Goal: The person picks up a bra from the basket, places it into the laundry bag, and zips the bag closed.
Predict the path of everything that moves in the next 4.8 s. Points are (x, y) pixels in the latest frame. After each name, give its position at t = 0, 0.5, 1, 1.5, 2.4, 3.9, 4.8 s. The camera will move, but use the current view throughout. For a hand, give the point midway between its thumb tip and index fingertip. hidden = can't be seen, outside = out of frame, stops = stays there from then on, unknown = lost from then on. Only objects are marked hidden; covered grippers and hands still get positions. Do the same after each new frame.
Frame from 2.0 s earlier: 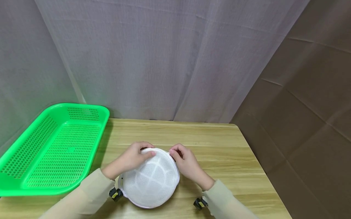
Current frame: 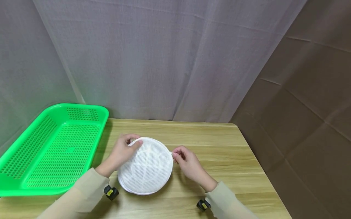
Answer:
white round mesh laundry bag: (145, 166) (154, 170) (151, 175) (148, 174) (147, 172) (146, 167) (147, 165)
left hand: (148, 140) (157, 143) (156, 148) (154, 147) (151, 144) (152, 139) (150, 136)
right hand: (179, 154) (182, 145) (177, 149) (178, 152) (178, 152) (177, 149) (177, 149)

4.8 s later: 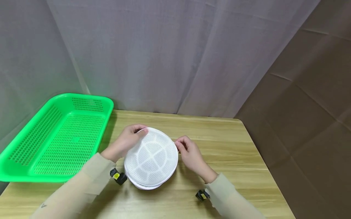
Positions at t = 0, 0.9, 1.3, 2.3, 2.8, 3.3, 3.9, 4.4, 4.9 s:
white round mesh laundry bag: (151, 158) (150, 156) (150, 153) (156, 168) (154, 165) (153, 164) (152, 161) (154, 163) (154, 169)
left hand: (155, 129) (152, 129) (147, 127) (164, 140) (160, 138) (158, 136) (154, 134) (161, 135) (164, 140)

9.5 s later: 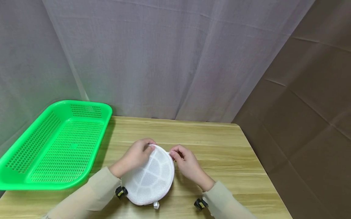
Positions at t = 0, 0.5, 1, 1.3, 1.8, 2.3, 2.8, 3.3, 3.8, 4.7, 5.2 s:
left hand: (161, 146) (158, 145) (160, 145) (163, 148) (161, 148) (158, 146) (154, 143) (165, 147) (162, 148) (157, 142) (162, 149)

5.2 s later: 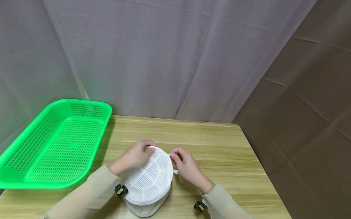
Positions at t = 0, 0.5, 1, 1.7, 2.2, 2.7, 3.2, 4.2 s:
white round mesh laundry bag: (146, 179) (146, 179) (146, 178) (147, 180) (146, 178) (145, 177) (144, 168) hidden
left hand: (162, 149) (159, 147) (158, 146) (161, 149) (158, 146) (155, 145) (145, 141) unknown
right hand: (177, 155) (177, 155) (177, 155) (176, 154) (177, 155) (177, 157) (182, 149) unknown

